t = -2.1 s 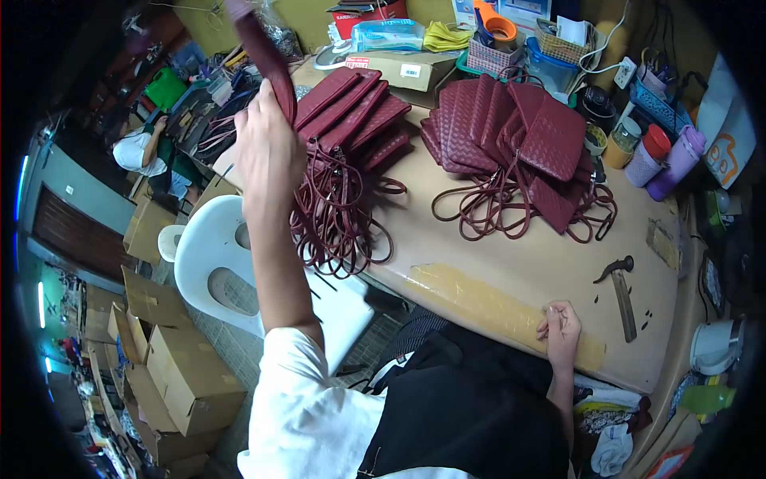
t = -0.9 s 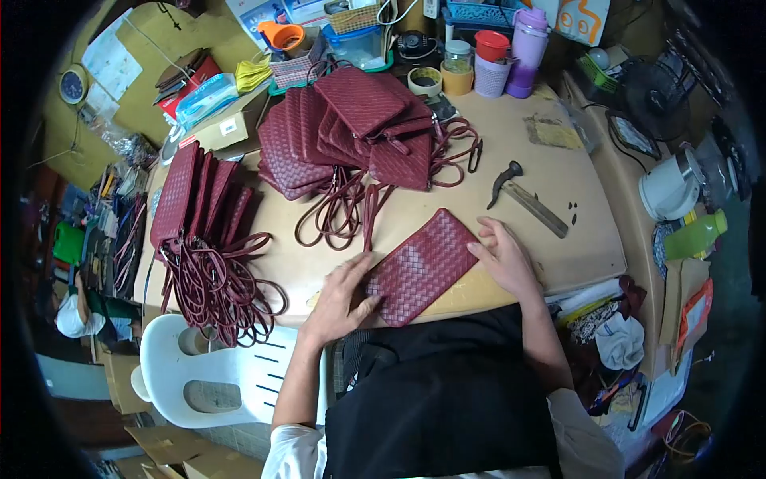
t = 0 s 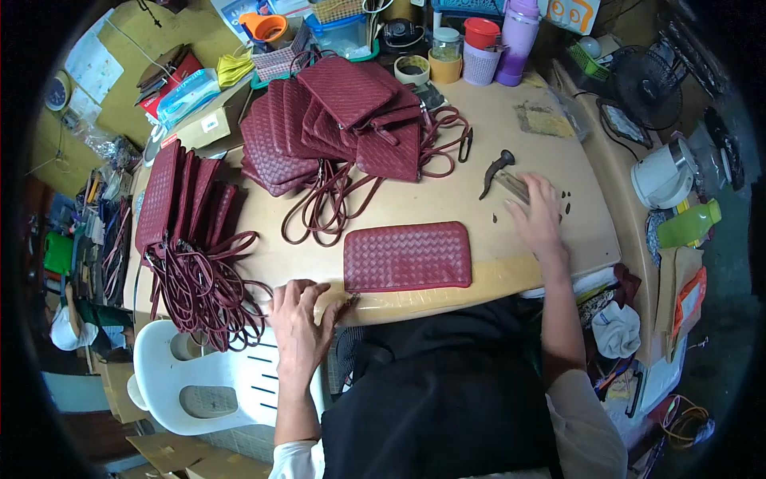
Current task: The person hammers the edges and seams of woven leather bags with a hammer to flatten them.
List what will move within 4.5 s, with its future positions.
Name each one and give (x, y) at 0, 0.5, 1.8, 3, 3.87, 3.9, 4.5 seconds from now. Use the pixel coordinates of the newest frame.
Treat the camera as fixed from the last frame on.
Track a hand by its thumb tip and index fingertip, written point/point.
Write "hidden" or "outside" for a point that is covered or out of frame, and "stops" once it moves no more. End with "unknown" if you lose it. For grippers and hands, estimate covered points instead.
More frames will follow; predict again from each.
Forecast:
claw hammer with wooden handle: (512, 183) (495, 207) (473, 208) (485, 202) (510, 213) (517, 217) (517, 217)
burgundy woven leather pouch: (407, 256) (409, 256) hidden (410, 261) (411, 261) (411, 260) (436, 270)
left hand: (337, 311)/(320, 285) (442, 288)/(438, 243) unknown
right hand: (513, 200)/(517, 181) (490, 207)/(491, 214) (468, 198)/(477, 205) (484, 205)/(491, 203) (493, 222)/(503, 203) (491, 222)/(500, 203) (482, 235)/(481, 234)

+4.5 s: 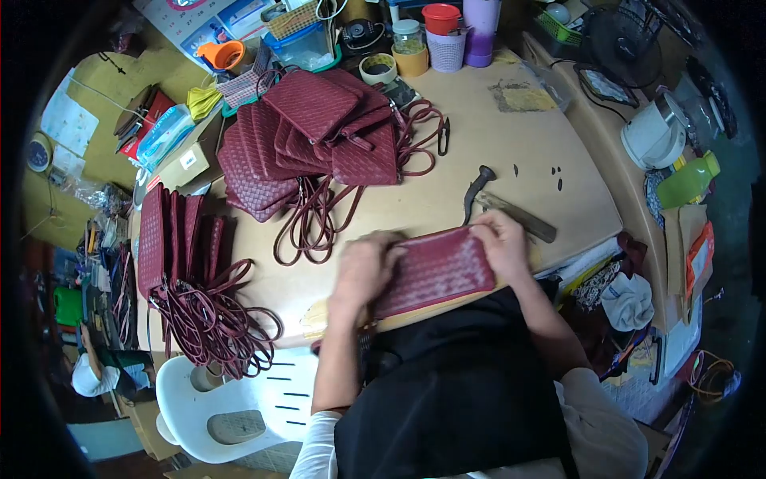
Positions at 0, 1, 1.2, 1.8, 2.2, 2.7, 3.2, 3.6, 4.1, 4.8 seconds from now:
claw hammer with wooden handle: (505, 207) (489, 205) (476, 220) (370, 222) (369, 250) (477, 176) (484, 178) stops
burgundy woven leather pouch: (431, 271) (415, 274) (412, 274) (417, 272) (418, 274) (425, 271) (409, 262) (116, 218) (145, 240) (145, 240)
burgundy woven leather pouch: (310, 104) (310, 104) (310, 104) (310, 104) (310, 104) (310, 104) (310, 104) (310, 104) (310, 104) (253, 117)
right hand: (472, 227)/(471, 226) (484, 215)/(488, 203) (479, 233)/(489, 217) (370, 240)/(377, 225) (367, 261)/(373, 246) (455, 201)/(458, 178) (428, 226)/(435, 224) (442, 218)/(446, 222) (501, 186)/(505, 171) (504, 185)/(509, 173)

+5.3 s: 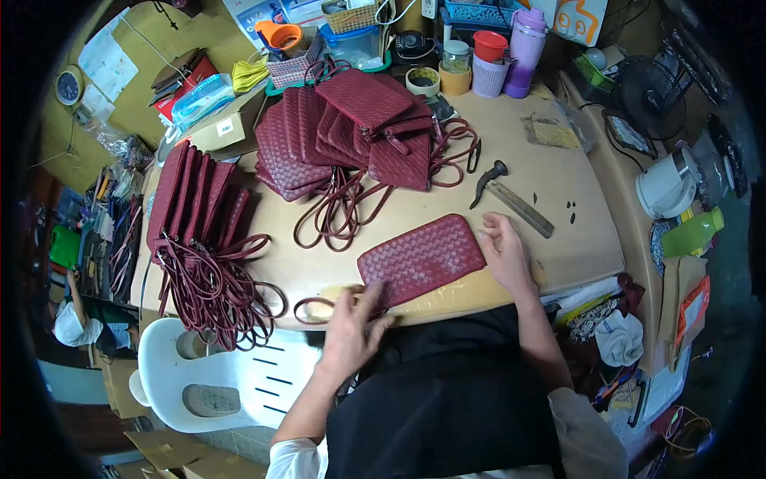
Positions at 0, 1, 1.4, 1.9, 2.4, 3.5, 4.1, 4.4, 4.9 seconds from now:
claw hammer with wooden handle: (510, 199) (502, 192) (500, 234) (505, 212) (500, 252) (377, 221) (400, 230) (412, 241) (420, 217)
burgundy woven leather pouch: (421, 260) (430, 280) (429, 281) (429, 282) (430, 282) (436, 278) (444, 293) stops
left hand: (390, 319)/(378, 284) (445, 323)/(450, 285) (459, 318)/(474, 288) (459, 314)/(476, 286) (440, 316)/(441, 276) (394, 312)/(395, 291) stops
right hand: (483, 232)/(487, 220) (504, 199)/(520, 189) (505, 246)/(502, 254) (505, 235)/(521, 228) (501, 266)/(516, 255) (380, 236)/(392, 219) (412, 241)/(422, 223) (415, 244)/(427, 225) (417, 236)/(429, 220)

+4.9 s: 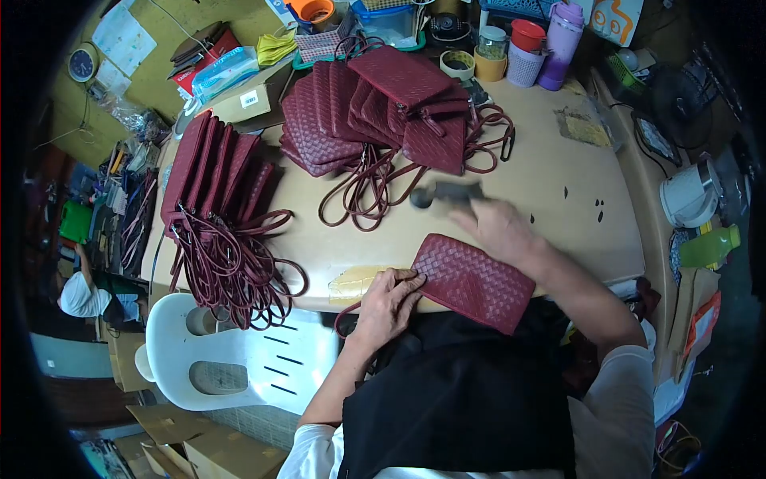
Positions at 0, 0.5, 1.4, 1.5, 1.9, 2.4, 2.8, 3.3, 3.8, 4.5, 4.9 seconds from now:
claw hammer with wooden handle: (455, 201) (500, 192) stops
burgundy woven leather pouch: (473, 283) (473, 287) (446, 293) (445, 294) (454, 308) (441, 284) (432, 295) (456, 281) (458, 285) (445, 258) (460, 263)
left hand: (418, 296)/(421, 278) (431, 253)/(421, 241) (424, 279)/(423, 266) (427, 280)/(427, 267) (418, 279)/(411, 293) (356, 256)/(370, 271) (350, 249)/(357, 273) (381, 275)/(380, 272) (393, 274)/(393, 270) (402, 297)/(401, 270) (427, 285)/(408, 228)
right hand: (452, 221)/(463, 205) (481, 220)/(485, 195) (456, 285)/(473, 276) (456, 284)/(473, 276) (439, 280)/(463, 281) (479, 265)/(491, 257) (485, 272)/(497, 277) (508, 244)/(522, 259) (522, 240)/(519, 254) (505, 230)/(515, 222) (453, 247)/(481, 232)

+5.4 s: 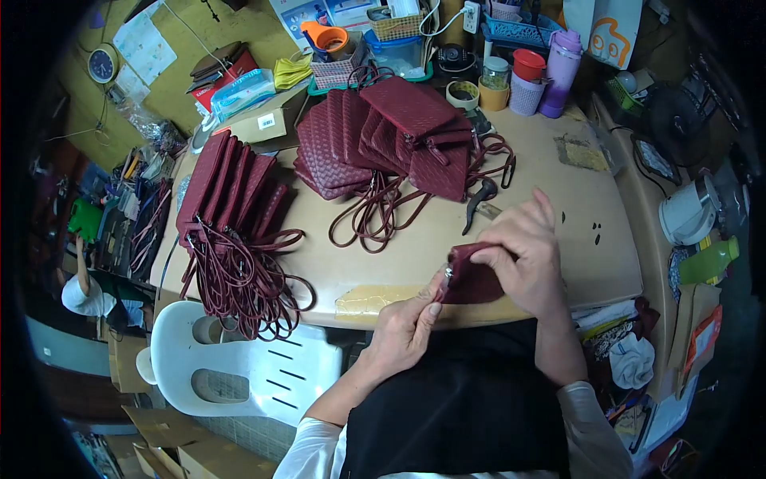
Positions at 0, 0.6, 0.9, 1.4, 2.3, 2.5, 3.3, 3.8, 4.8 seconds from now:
burgundy woven leather pouch: (475, 274) (447, 284) (450, 289) (450, 287) (479, 301) (474, 291) (479, 320) (472, 325) (448, 290)
left hand: (434, 305)/(438, 273) (451, 296)/(455, 267) (438, 292)/(443, 252) (480, 327)/(501, 284) (471, 357)/(465, 346) (481, 348)/(478, 337) (447, 282)/(452, 288) (458, 283)/(456, 286) (421, 257)/(413, 260)
right hand: (473, 255)/(486, 239) (472, 236)/(456, 238) (442, 285)/(442, 236) (464, 273)/(466, 272) (462, 279)/(460, 256) (464, 260)/(457, 240) (464, 279)/(463, 266) (461, 283)/(459, 266) (454, 282)/(457, 262)

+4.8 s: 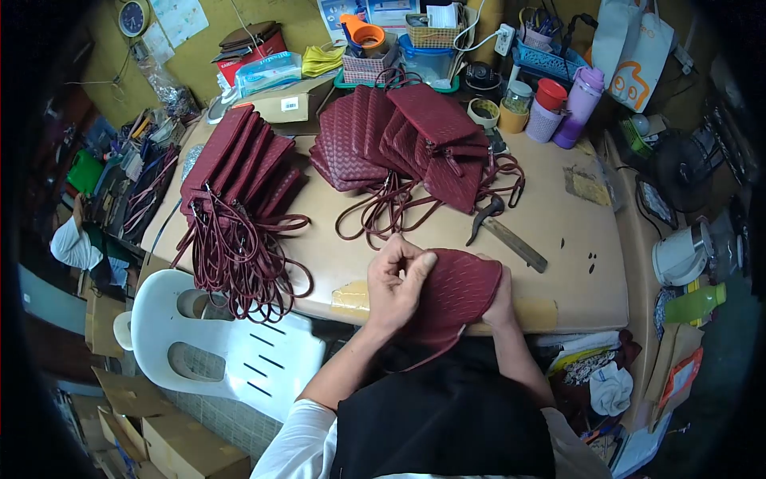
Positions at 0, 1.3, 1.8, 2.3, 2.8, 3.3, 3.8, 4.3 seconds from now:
claw hammer with wooden handle: (506, 236) (506, 236) (506, 236) (506, 236) (499, 227) (528, 226) (504, 256) (532, 254)
burgundy woven leather pouch: (452, 293) (433, 298) (430, 292) (434, 296) (425, 283) (425, 283) (424, 284) (442, 278)
left hand: (433, 258)/(424, 260) (472, 326)/(456, 272) (458, 319)/(453, 268) (446, 322)/(457, 275) (469, 324)/(482, 293) (460, 326)/(471, 291) (432, 330)/(449, 288) (407, 306)/(396, 282)
right hand: (457, 287)/(463, 268) (478, 311)/(477, 311) (469, 278)/(467, 273) (492, 256)/(487, 249) (501, 236)/(518, 219) (512, 249)/(511, 252) (507, 271)/(515, 265) (432, 331)/(440, 277)

